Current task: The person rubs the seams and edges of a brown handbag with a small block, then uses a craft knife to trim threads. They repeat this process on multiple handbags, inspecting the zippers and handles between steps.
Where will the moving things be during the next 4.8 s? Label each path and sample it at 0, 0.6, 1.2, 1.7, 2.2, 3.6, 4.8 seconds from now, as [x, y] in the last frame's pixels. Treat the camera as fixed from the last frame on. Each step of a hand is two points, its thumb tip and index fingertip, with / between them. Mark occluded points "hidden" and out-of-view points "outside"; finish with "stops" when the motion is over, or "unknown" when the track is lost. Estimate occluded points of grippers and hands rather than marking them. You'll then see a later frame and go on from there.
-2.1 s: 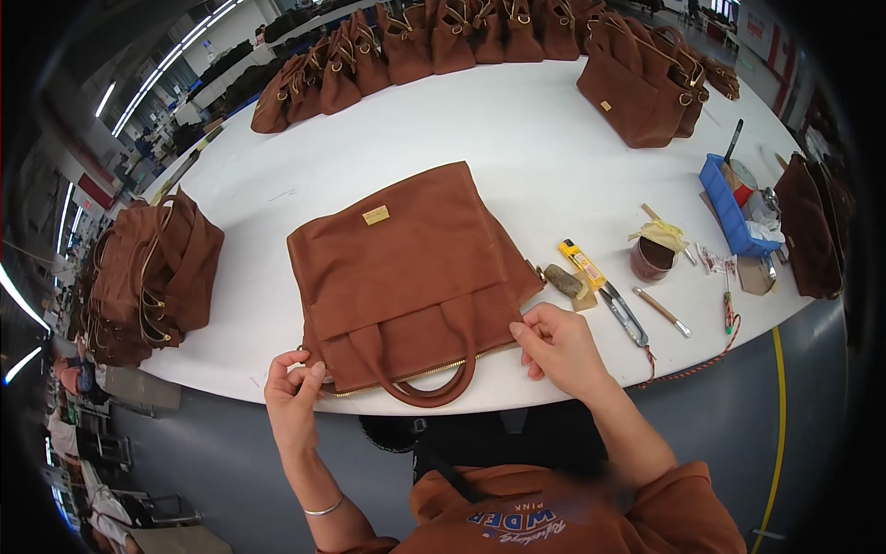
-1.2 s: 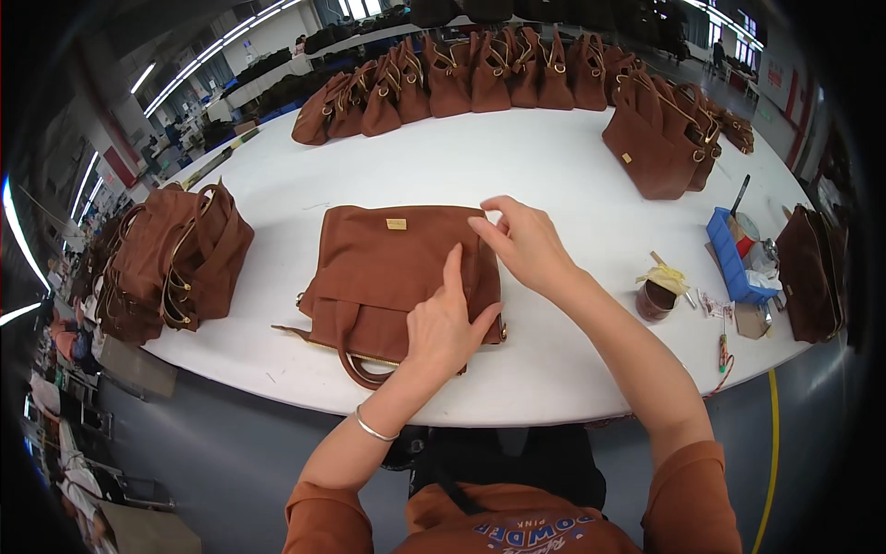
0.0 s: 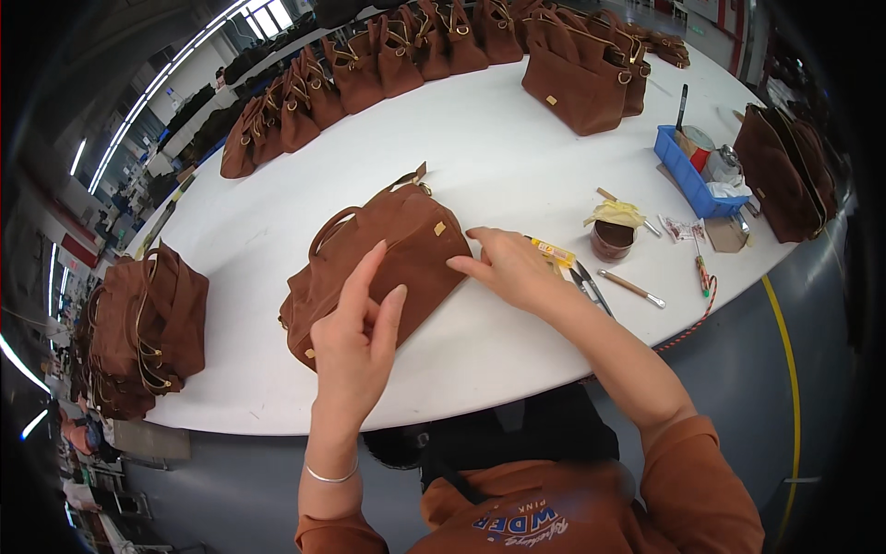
brown handbag with gold hardware: [377, 266] [350, 294] [345, 294] [343, 294] [347, 294] [365, 307] [363, 308]
small tan rubber block: [552, 285] [552, 285] [552, 285] [552, 285] hidden [538, 277] [479, 338]
gray-brown oblong block: [531, 270] [531, 270] [531, 270] [531, 270] [520, 266] [469, 320] [469, 320]
left hand: [395, 295]/[379, 246] [384, 273]/[381, 251] [412, 259]/[376, 249] [382, 285]/[356, 252] [378, 292]/[356, 255] [398, 327]/[386, 291] [413, 351]/[393, 298]
right hand: [455, 259]/[480, 247] [413, 308]/[446, 296] [417, 300]/[431, 299] [414, 324]/[427, 314] [530, 268]/[534, 266] [547, 288]/[545, 261] [457, 304]/[468, 313]

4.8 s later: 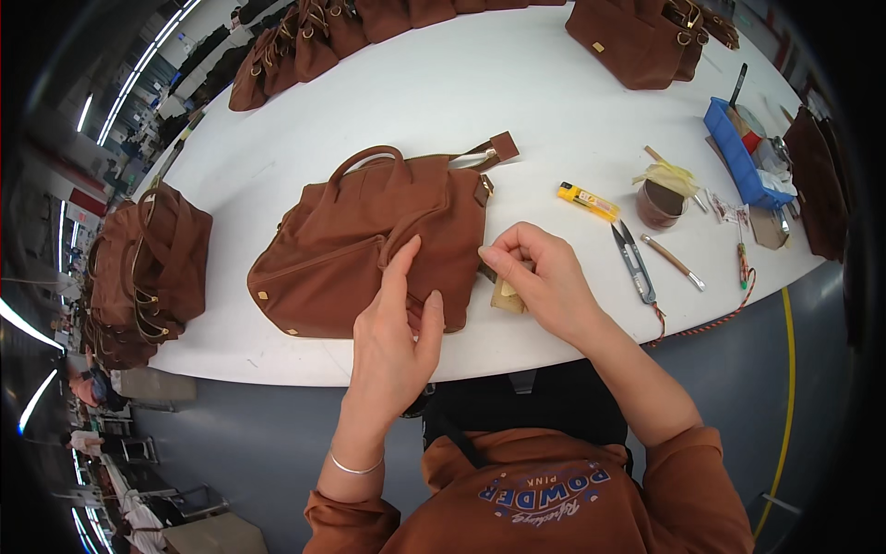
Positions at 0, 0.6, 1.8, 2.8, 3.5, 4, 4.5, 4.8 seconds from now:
small tan rubber block: [509, 294] [486, 256] [491, 247] [499, 246] [475, 299] [466, 304] [477, 280] [493, 269]
left hand: [432, 302]/[414, 239] [424, 295]/[420, 230] [483, 304]/[460, 257] [448, 274]/[450, 242] [447, 280]/[440, 234] [445, 281]/[438, 235] [449, 283]/[444, 238] [448, 286]/[434, 240]
right hand: [488, 252]/[498, 264] [448, 225]/[482, 250] [458, 219]/[490, 236] [468, 210]/[493, 221] [478, 300]/[473, 272] [467, 297]/[467, 272] [474, 278]/[476, 253] [492, 260]/[499, 234]

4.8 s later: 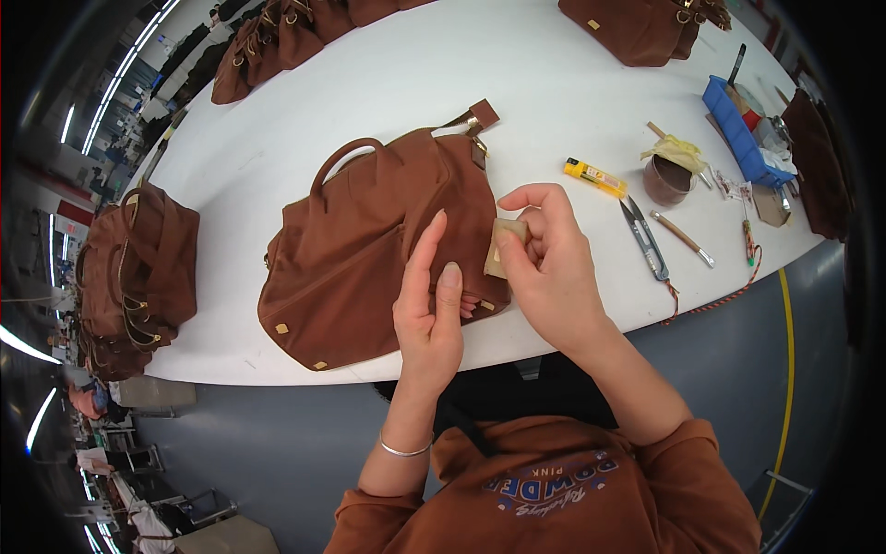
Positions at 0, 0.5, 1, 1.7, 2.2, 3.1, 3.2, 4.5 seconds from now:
brown handbag with gold hardware: [382, 247] [379, 246] [380, 247] [351, 251] [358, 212] [327, 142] [331, 141] [281, 168]
small tan rubber block: [504, 248] [480, 280] [497, 259] [489, 253] [513, 197] [472, 76] [477, 77] hidden
left hand: [455, 269]/[437, 219] [452, 271]/[433, 226] [453, 271]/[434, 229] [459, 259]/[450, 210] [479, 187]/[473, 145] [432, 92]/[418, 51] [432, 96]/[418, 54] [349, 99]/[339, 69]
right hand: [502, 238]/[507, 211] [477, 275]/[475, 247] [496, 254]/[497, 226] [486, 239]/[483, 220] [506, 192]/[504, 170] [464, 82]/[456, 68] [464, 82]/[455, 68] [418, 59]/[416, 43]

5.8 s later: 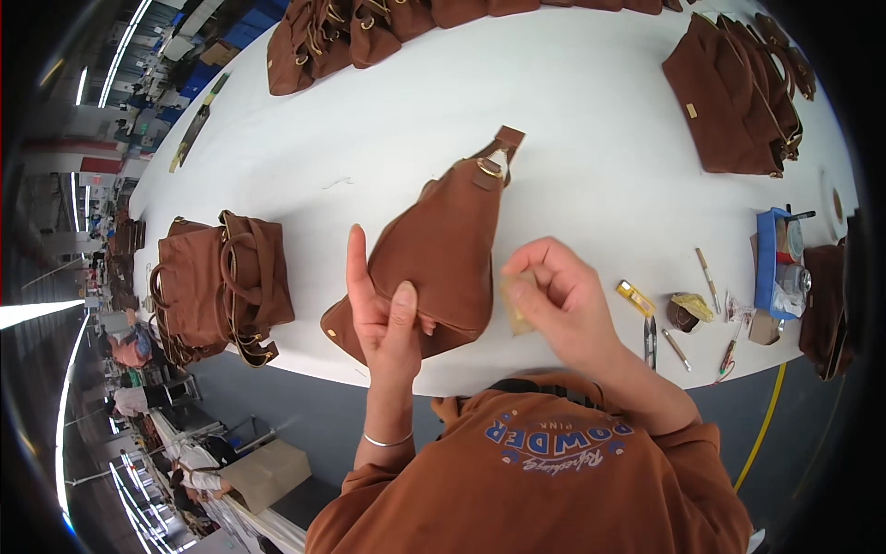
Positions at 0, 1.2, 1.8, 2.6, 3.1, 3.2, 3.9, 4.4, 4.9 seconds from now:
brown handbag with gold hardware: [422, 263] [401, 316] [435, 315] [453, 305] [424, 267] [428, 264] [437, 262] stops
small tan rubber block: [521, 302] [432, 272] [489, 260] [538, 241] [505, 260] [512, 260] hidden hidden hidden
left hand: [407, 286]/[356, 236] [424, 310]/[401, 255] [514, 315]/[489, 301] [497, 311]/[510, 255] [462, 228]/[441, 198] [461, 230]/[441, 200] [485, 231]/[462, 205] [493, 236]/[459, 204] [496, 235]/[462, 202]
right hand: [510, 286]/[507, 272] [441, 285]/[425, 242] [485, 247]/[480, 239] [539, 221]/[533, 212] [505, 249]/[500, 235] [513, 248]/[507, 234] [503, 242]/[505, 232] [508, 231]/[513, 230] [515, 229]/[517, 224]

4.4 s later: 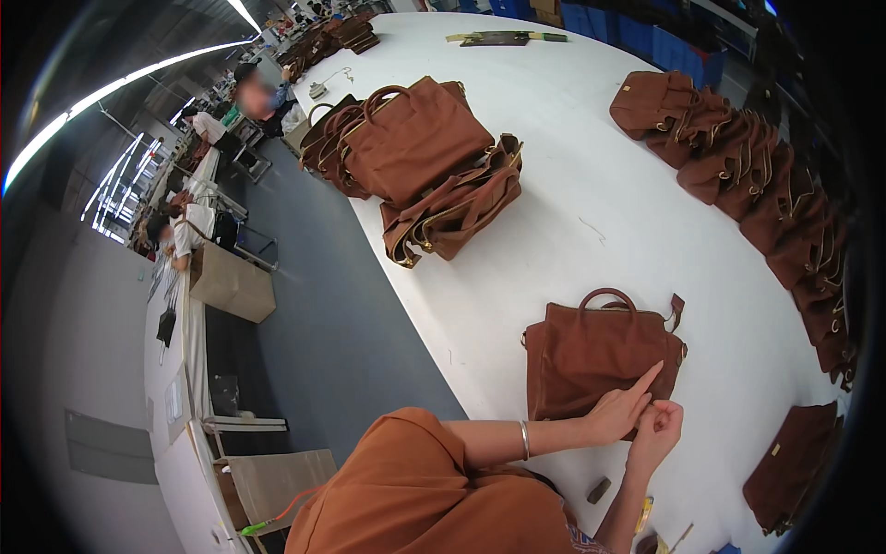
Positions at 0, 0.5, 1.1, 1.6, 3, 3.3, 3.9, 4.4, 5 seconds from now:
brown handbag with gold hardware: [601, 367] [602, 366] [603, 369] [603, 367] [625, 373] [660, 361] [593, 338] [625, 335] [659, 329]
small tan rubber block: hidden hidden hidden hidden [648, 416] [702, 439] [681, 444] [656, 432] [641, 410]
left hand: [647, 397]/[654, 356] [649, 399]/[657, 358] [650, 400]/[660, 360] [650, 401]/[659, 362] [647, 391]/[658, 357] [646, 299]/[658, 271] [521, 306]/[530, 304] [609, 400]/[614, 372] [634, 333]/[637, 336]
right hand: [653, 404]/[656, 406] [657, 407]/[662, 407] [657, 408]/[664, 406] [660, 407]/[667, 404] [652, 411]/[662, 403] [712, 433]/[716, 429] [694, 441]/[691, 438] [667, 425]/[665, 424] [649, 405]/[652, 397]

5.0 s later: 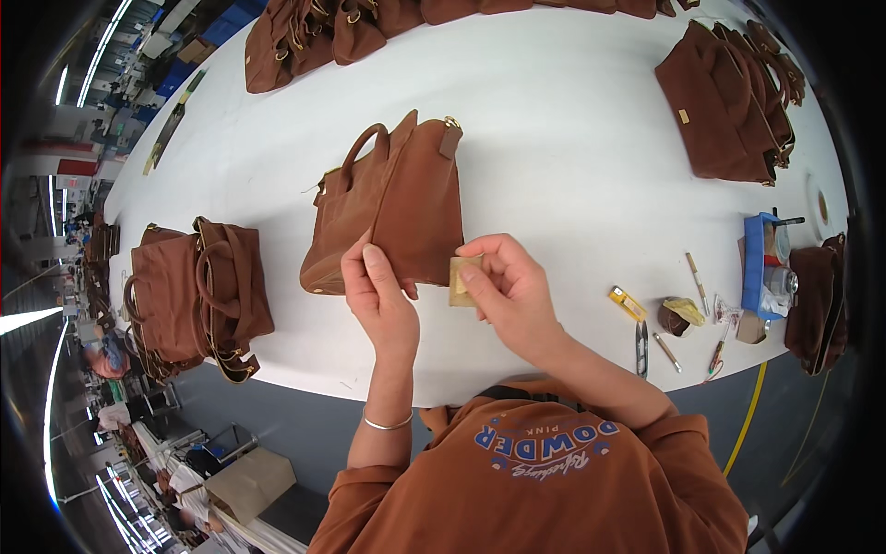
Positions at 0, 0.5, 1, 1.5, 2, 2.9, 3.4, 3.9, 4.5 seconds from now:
brown handbag with gold hardware: [390, 211] [405, 223] [404, 220] [419, 217] [421, 217] [425, 217] [425, 217] [427, 219] [411, 222]
small tan rubber block: [465, 281] [515, 266] [497, 274] [490, 273] [496, 253] [508, 260] [492, 273] [515, 242] [453, 293]
left hand: [366, 249]/[385, 238] [467, 274]/[436, 239] [453, 254]/[430, 225] [463, 237]/[439, 210] [473, 244]/[448, 215] [472, 245]/[441, 209] [472, 251]/[423, 205] [452, 248]/[406, 202] [404, 248]/[359, 199]
right hand: [464, 270]/[463, 258] [517, 255]/[515, 252] [498, 262]/[498, 255] [492, 263]/[494, 249] [499, 244]/[506, 231] [509, 245]/[519, 231] [493, 263]/[499, 245] [515, 231]/[524, 210] [452, 278]/[449, 267]

